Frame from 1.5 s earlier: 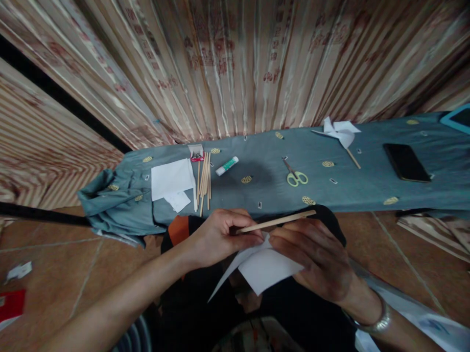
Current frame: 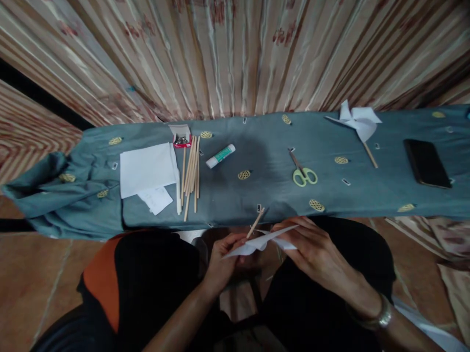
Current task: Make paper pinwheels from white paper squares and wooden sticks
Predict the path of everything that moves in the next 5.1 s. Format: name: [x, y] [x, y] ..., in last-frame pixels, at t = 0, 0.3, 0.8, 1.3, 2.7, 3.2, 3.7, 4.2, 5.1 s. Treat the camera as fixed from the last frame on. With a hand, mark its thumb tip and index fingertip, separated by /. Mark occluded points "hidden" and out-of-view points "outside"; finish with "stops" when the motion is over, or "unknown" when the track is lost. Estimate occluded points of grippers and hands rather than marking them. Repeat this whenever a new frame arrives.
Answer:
white paper pinwheel head: [260, 242] [252, 229] [241, 229] [239, 225] [245, 224] [312, 340] outside outside [253, 205]
wooden stick: [254, 225] [247, 220] [248, 216] hidden hidden [276, 294] hidden outside [245, 254]
left hand: [251, 239]/[252, 241] [243, 242]/[246, 241] [238, 241]/[237, 256] [239, 241]/[235, 256] [230, 242]/[231, 255] [228, 329]/[247, 305] unknown
right hand: [280, 241]/[272, 242] [269, 221]/[259, 222] [255, 219]/[246, 215] [255, 215]/[247, 211] [260, 222]/[254, 220] [316, 310]/[309, 302] outside outside [256, 199]/[251, 190]

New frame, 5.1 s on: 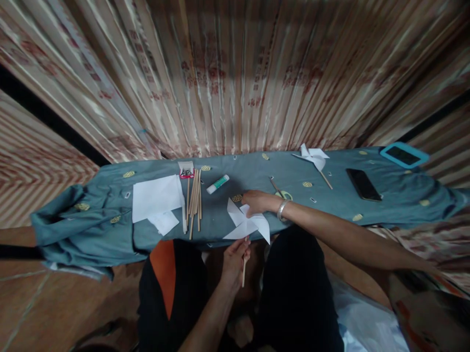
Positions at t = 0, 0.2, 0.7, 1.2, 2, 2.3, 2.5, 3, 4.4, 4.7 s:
white paper pinwheel head: [248, 222] [247, 222] [248, 222] [248, 221] [248, 222] [248, 223] [248, 222] [248, 222] [317, 312] [323, 320]
wooden stick: [244, 262] [244, 262] [245, 260] [239, 261] [259, 257] [252, 259] [236, 259] [248, 260] [280, 289] [283, 300]
left hand: [253, 242]/[249, 238] [254, 241]/[250, 239] [251, 240]/[251, 240] [246, 236]/[249, 241] [258, 236]/[263, 243] [253, 237]/[258, 243] [243, 239]/[244, 242] [251, 243]/[251, 244] [219, 328]/[248, 297] outside/[243, 312]
right hand: [249, 216]/[245, 210] [248, 218]/[245, 210] [248, 218]/[244, 209] [249, 218]/[246, 211] [248, 217]/[248, 212] [249, 218]/[247, 212] [249, 218]/[247, 212] [248, 218]/[247, 212] [332, 294]/[309, 277] [338, 304]/[314, 285]

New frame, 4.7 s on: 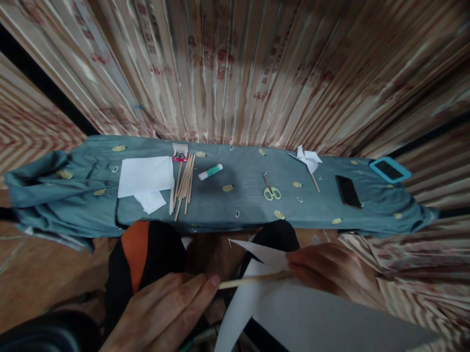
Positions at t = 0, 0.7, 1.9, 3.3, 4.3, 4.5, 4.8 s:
white paper pinwheel head: [283, 298] [233, 193] [230, 160] [236, 159] stops
wooden stick: [251, 280] [219, 223] [223, 194] [229, 192] [228, 192] [229, 194] [229, 196]
left hand: [185, 327]/[212, 286] [221, 231]/[221, 225] [230, 187]/[227, 185] [234, 193]/[229, 192] stops
right hand: [299, 288]/[281, 270] [241, 194]/[245, 172] [228, 181]/[225, 182] [249, 172]/[250, 173] [244, 177]/[245, 180] [240, 179]/[241, 182] [234, 182]/[234, 187]

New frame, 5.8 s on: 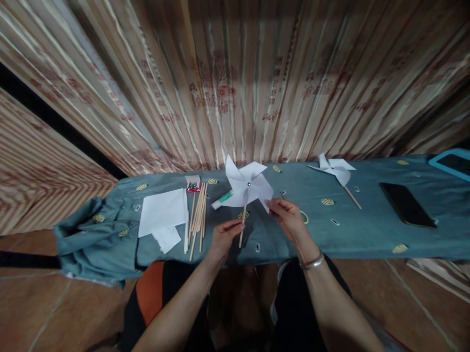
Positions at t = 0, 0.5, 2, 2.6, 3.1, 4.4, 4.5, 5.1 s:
right hand: [268, 203]/[269, 207] [254, 212]/[255, 216] [271, 199]/[271, 203] [256, 207]/[261, 216] [248, 212]/[249, 217] [268, 201]/[269, 205] [266, 202]/[268, 208] [254, 210]/[259, 215]

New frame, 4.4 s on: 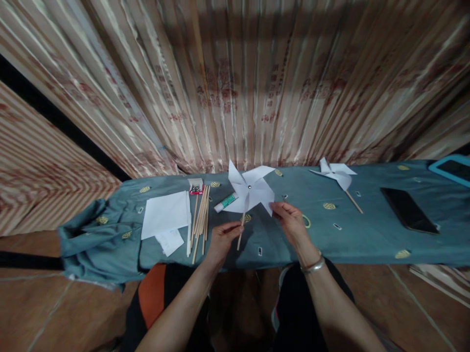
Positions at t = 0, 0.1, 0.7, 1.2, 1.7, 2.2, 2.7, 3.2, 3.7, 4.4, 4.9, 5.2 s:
right hand: [271, 205]/[272, 209] [269, 206]/[270, 211] [257, 214]/[262, 218] [250, 220]/[250, 221] [269, 207]/[268, 220] [277, 203]/[278, 205] [265, 212]/[269, 215] [260, 217]/[264, 220] [255, 220]/[256, 221] [252, 220]/[253, 223] [282, 201]/[281, 201] [253, 218]/[252, 222]

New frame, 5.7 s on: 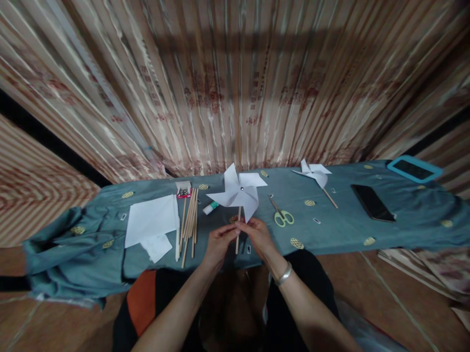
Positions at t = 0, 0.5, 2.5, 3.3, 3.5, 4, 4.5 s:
white paper pinwheel head: [241, 189] [269, 173] [301, 173] stops
wooden stick: [238, 229] [269, 211] [314, 195] stops
left hand: [242, 230]/[240, 224] [246, 232]/[243, 228] [225, 233]/[226, 232] [166, 233]/[167, 225] [164, 228]/[167, 226] [162, 223]/[160, 226] [157, 222]/[155, 224]
right hand: [235, 223]/[236, 221] [265, 204]/[266, 206] [273, 200]/[272, 199] [229, 230]/[224, 226] stops

